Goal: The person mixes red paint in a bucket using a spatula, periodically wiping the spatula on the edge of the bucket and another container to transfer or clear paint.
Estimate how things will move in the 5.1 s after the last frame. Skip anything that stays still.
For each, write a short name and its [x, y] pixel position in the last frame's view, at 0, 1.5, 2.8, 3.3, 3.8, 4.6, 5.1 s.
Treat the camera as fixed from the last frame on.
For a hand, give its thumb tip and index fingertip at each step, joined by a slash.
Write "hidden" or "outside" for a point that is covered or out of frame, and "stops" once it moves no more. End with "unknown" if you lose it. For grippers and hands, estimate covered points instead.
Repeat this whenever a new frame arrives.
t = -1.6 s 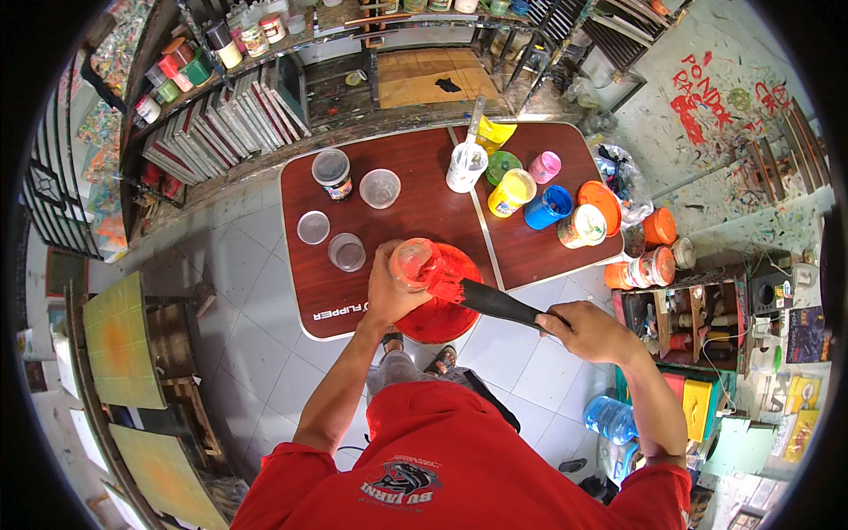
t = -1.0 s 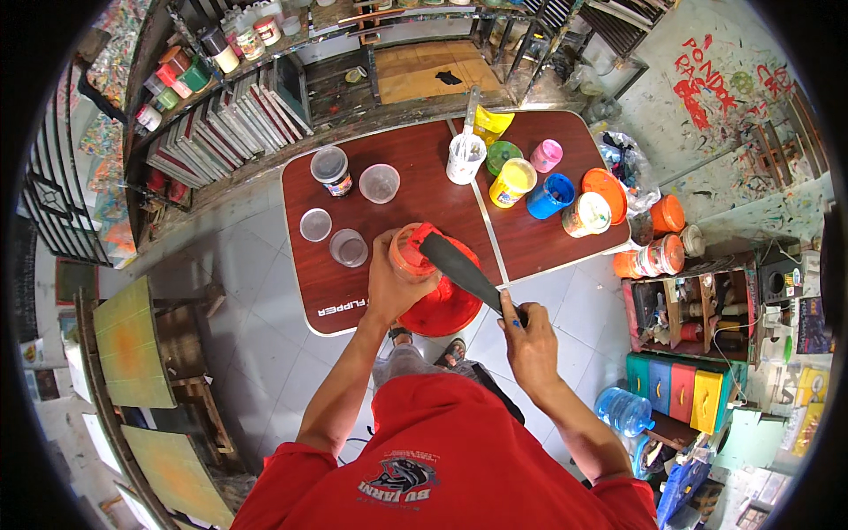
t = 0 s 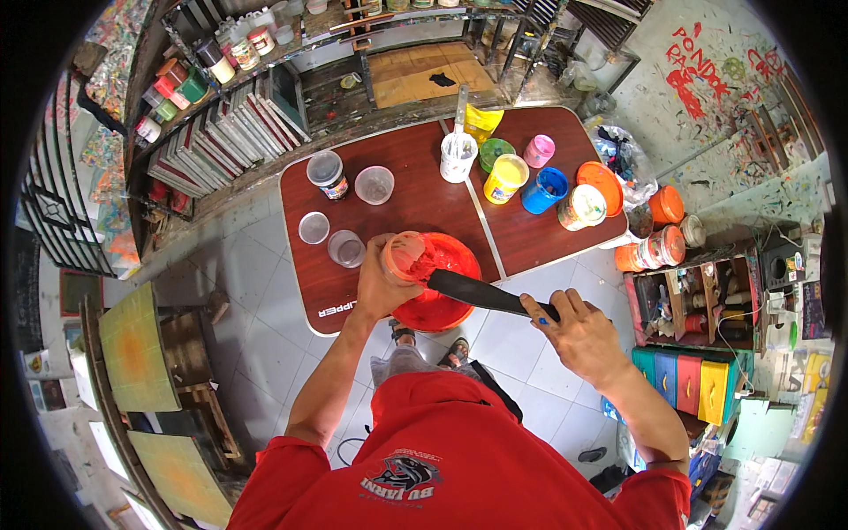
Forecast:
black spatula: [482, 294] [472, 284] [451, 252] [437, 253] [441, 258] [445, 269] [445, 282]
small clear cup with red paint: [405, 258] [346, 305] [354, 291] stops
left hand: [424, 284]/[395, 238] [371, 310]/[334, 298] [455, 326]/[408, 300] stops
right hand: [545, 326]/[531, 297] [507, 303]/[511, 299] [467, 260]/[472, 257] [461, 247]/[462, 246] [468, 258]/[465, 248] [470, 267]/[463, 258] [471, 284]/[471, 274]

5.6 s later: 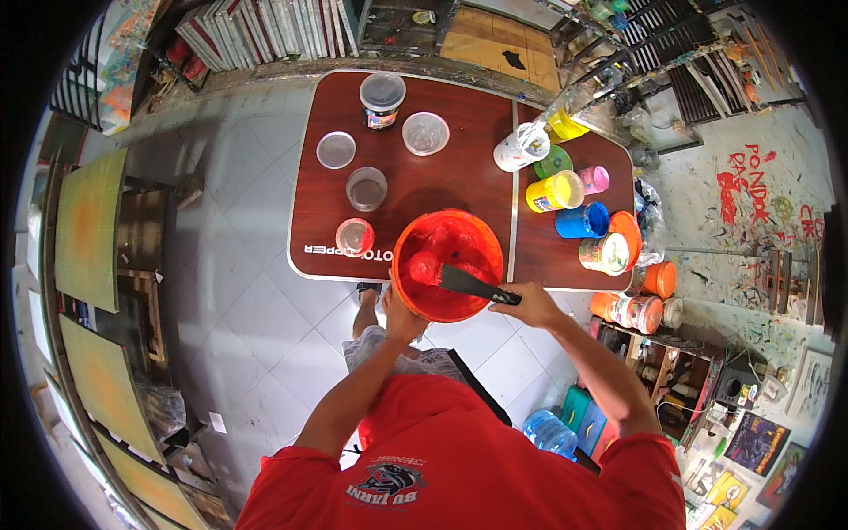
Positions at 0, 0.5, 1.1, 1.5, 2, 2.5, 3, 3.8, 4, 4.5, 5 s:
black spatula: [464, 282] [483, 298] [501, 310] [518, 313] [531, 312] [509, 300] [500, 313] [520, 322] [514, 313] [476, 302] [497, 327]
small clear cup with red paint: [354, 237] [355, 236] [348, 236] [412, 249] [451, 262] [467, 267] [448, 260] [439, 258] [448, 263] [446, 263] [436, 258]
left hand: [435, 313]/[406, 272] [375, 259]/[327, 235] [372, 248]/[332, 220] [423, 263]/[394, 217] [453, 278]/[433, 227] [473, 292]/[441, 227] [454, 280]/[426, 219] [452, 279]/[424, 229] [458, 283]/[432, 232] [462, 286]/[428, 229] [451, 279]/[417, 226]
right hand: [493, 308]/[497, 297] [493, 338]/[501, 323] [507, 353]/[516, 339] [533, 360]/[536, 346] [546, 361]/[559, 344] [526, 357]/[537, 339] [534, 375]/[532, 344] [571, 381]/[568, 351] [540, 364]/[534, 347] [496, 344]/[481, 351] [531, 368]/[519, 373]

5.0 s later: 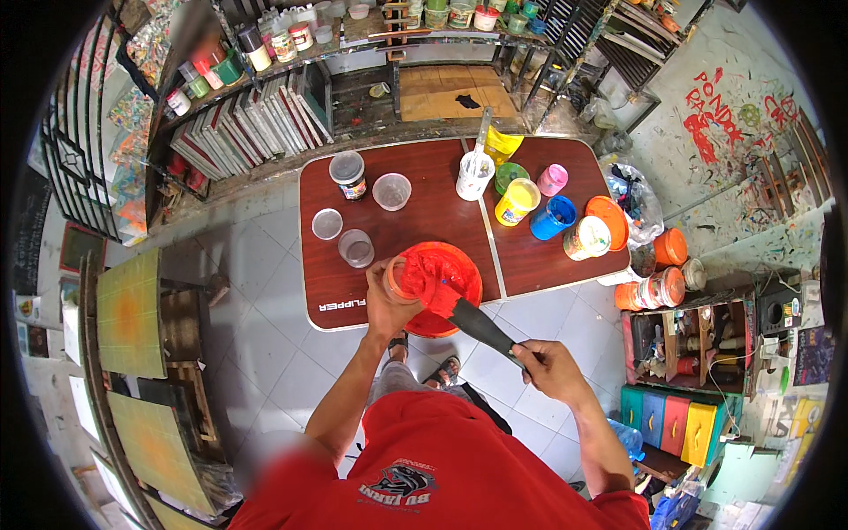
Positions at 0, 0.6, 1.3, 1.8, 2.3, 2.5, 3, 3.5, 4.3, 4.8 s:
black spatula: [474, 322] [456, 299] [474, 323] [487, 316] [482, 320] [487, 323] [492, 294] [461, 303] [466, 281] [472, 287]
small clear cup with red paint: [407, 280] [418, 276] [413, 281] [415, 281] [417, 280] [421, 283] [421, 275] [408, 267] [350, 279] [346, 300]
left hand: [431, 297]/[391, 262] [447, 294]/[402, 261] [438, 303]/[396, 263] [438, 301]/[398, 263] [437, 299]/[400, 260] [439, 302]/[404, 264] [440, 293]/[404, 257] [429, 288]/[395, 249] [376, 287]/[333, 270] [365, 306]/[329, 301]
right hand: [515, 349]/[511, 360] [489, 346]/[490, 321] [527, 366]/[515, 341] [549, 349]/[537, 328] [524, 345]/[514, 357] [533, 348]/[523, 358] [527, 336]/[523, 314] [504, 348]/[495, 323] [511, 299]/[504, 288] [500, 293]/[504, 294]

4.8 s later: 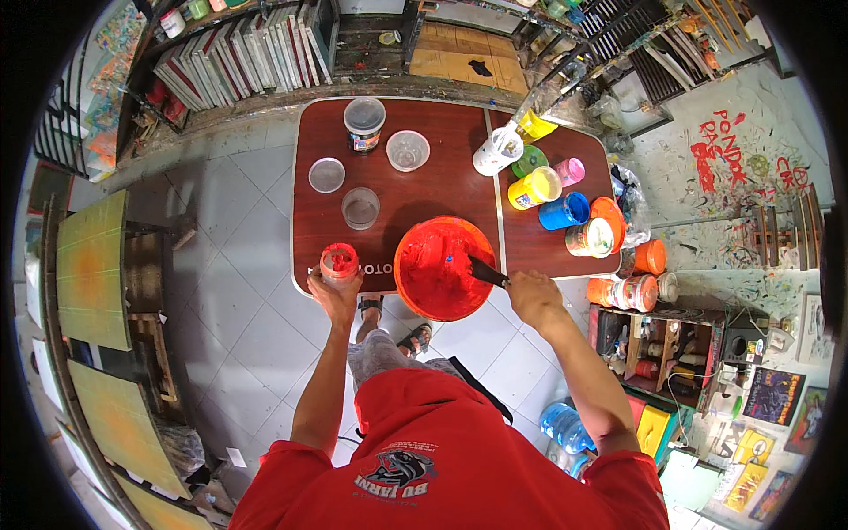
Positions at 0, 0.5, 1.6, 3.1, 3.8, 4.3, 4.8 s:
black spatula: [488, 273] [480, 266] [476, 271] [500, 304] [499, 287] [499, 281] [476, 292]
left hand: [360, 273]/[321, 264] [365, 275]/[327, 268] [364, 277]/[325, 270] [363, 279]/[318, 267] [353, 323]/[330, 308] [349, 343]/[336, 332] [337, 352]/[331, 353]
right hand: [517, 285]/[518, 285] [503, 283]/[507, 281] [494, 283]/[503, 286] [523, 332]/[504, 345] [503, 334]/[503, 326] [498, 337]/[493, 318] [487, 348]/[474, 331]

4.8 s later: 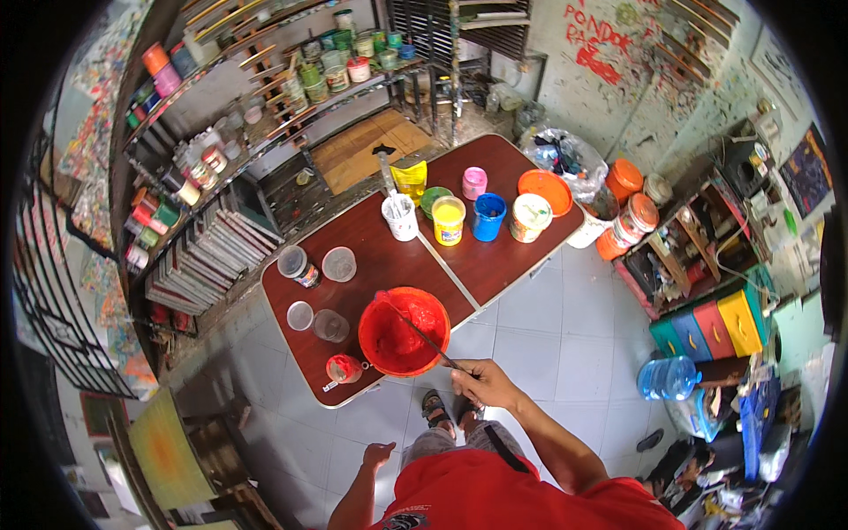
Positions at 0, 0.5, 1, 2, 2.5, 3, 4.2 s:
black spatula: [423, 335] [580, 288] [668, 244] [621, 219] [616, 221] [611, 224] [643, 210]
orange rag: hidden hidden [596, 215] [596, 215] [593, 232] [599, 223] [596, 215]
left hand: [399, 443]/[397, 446] [441, 418]/[422, 431] [568, 325]/[554, 337] [591, 220]/[588, 219] [585, 228]/[581, 231] [592, 221]/[587, 224] [593, 221]/[598, 233]
right hand: [458, 373]/[445, 365] [589, 341]/[574, 328] [670, 269]/[665, 284] [625, 227]/[628, 230] [622, 228]/[624, 230] [617, 232]/[619, 231] [649, 221]/[648, 225]

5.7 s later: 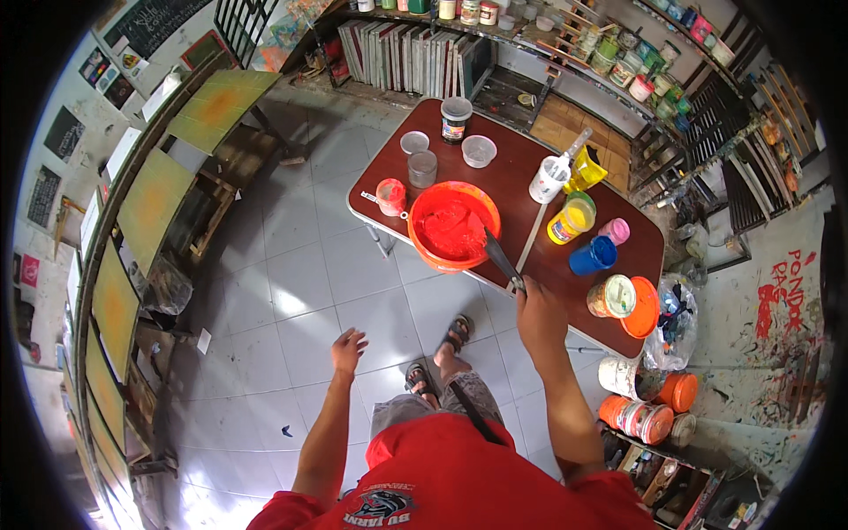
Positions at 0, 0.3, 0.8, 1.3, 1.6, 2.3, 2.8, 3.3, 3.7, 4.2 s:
black spatula: [501, 260] [491, 235] [476, 209] [483, 214] [489, 210] [483, 235] [479, 239] [493, 240] stops
left hand: [356, 335]/[355, 330] [380, 279]/[380, 277] [446, 282]/[414, 235] [451, 282]/[423, 235] [438, 285]/[416, 241] [413, 273]/[411, 257] [411, 269]/[411, 261] [403, 274]/[404, 267] stops
right hand: [523, 293]/[529, 282] [514, 252]/[517, 255] [490, 215]/[493, 220] [499, 214]/[503, 220] [516, 212]/[522, 219] [503, 256]/[507, 258] [503, 260]/[506, 250] [507, 267]/[511, 263] [513, 260]/[517, 266] [511, 251]/[519, 261]

